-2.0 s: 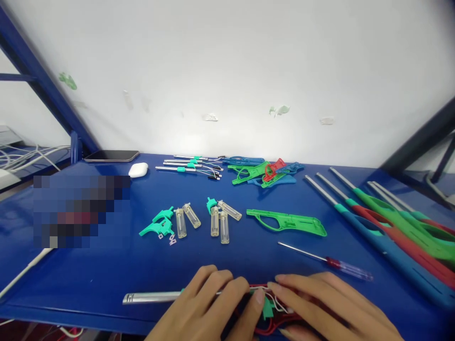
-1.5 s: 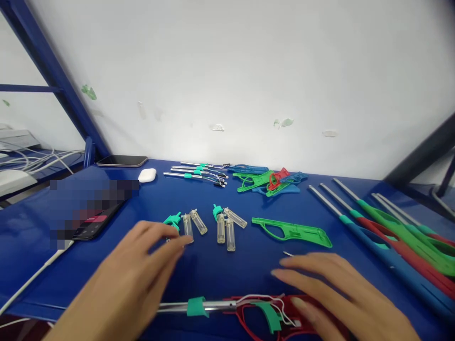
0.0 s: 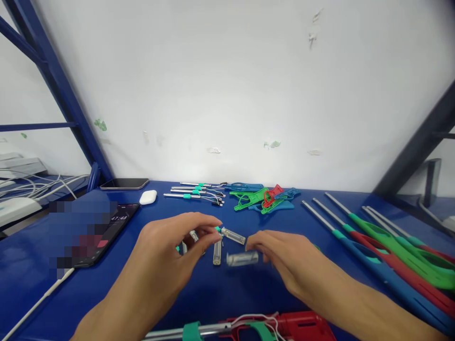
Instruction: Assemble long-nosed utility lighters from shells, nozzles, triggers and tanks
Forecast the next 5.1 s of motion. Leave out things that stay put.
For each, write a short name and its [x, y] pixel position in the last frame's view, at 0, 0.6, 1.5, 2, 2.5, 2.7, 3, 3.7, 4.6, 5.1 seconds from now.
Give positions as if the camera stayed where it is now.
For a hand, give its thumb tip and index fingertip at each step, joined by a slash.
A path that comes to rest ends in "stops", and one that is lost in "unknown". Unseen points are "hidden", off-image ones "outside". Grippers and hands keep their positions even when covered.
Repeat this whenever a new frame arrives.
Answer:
red lighter shell with metal nozzle and green trigger: [252, 328] [252, 328] [252, 328] [252, 328] [252, 328] [252, 328] [252, 328] [275, 333] stops
clear plastic fuel tank: [242, 259] [236, 277] [246, 248] [245, 248] [247, 254] [249, 260] [252, 261] [272, 234] [288, 293] [301, 319]
small pink plastic valve lever: hidden hidden [227, 242] [229, 246] [232, 258] [234, 267] [236, 270] [247, 233] [270, 301] outside
left hand: [215, 229]/[222, 232] [217, 227]/[227, 235] [230, 239]/[241, 234] [231, 242]/[246, 239] [230, 242]/[218, 268] [231, 247]/[218, 277] [234, 250]/[217, 282] [265, 305]/[276, 321] [279, 316]/[268, 299] unknown
right hand: [267, 247]/[246, 253] [240, 277]/[236, 278] [260, 254]/[247, 256] [266, 253]/[247, 251] [280, 258]/[251, 260] [286, 262]/[253, 263] [287, 261]/[256, 262] [280, 236]/[281, 248] [279, 313]/[288, 308] [290, 323]/[294, 331]

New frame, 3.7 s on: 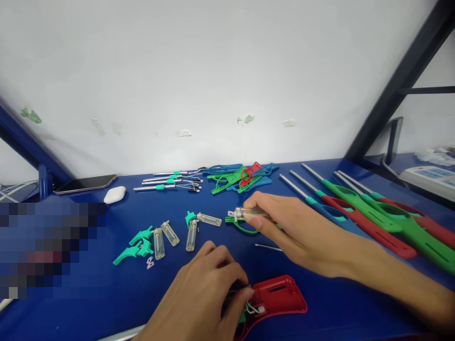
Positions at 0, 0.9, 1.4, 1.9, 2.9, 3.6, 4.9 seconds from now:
red lighter shell with metal nozzle and green trigger: [249, 305] [241, 310] [241, 310] [241, 310] [243, 308] [243, 309] [240, 282]
clear plastic fuel tank: [248, 213] [266, 263] [276, 281] [277, 277] [269, 279] [264, 281] [265, 269]
small pink plastic valve lever: [232, 214] [256, 267] [267, 298] [268, 293] [255, 288] [249, 289] [243, 271]
left hand: [239, 282]/[251, 294] [248, 292]/[240, 277] unknown
right hand: [245, 216]/[250, 227] [251, 287]/[260, 281] [262, 294]/[264, 302] [262, 282]/[264, 294] [254, 290]/[266, 296] [251, 288]/[277, 305] [252, 281]/[251, 286]

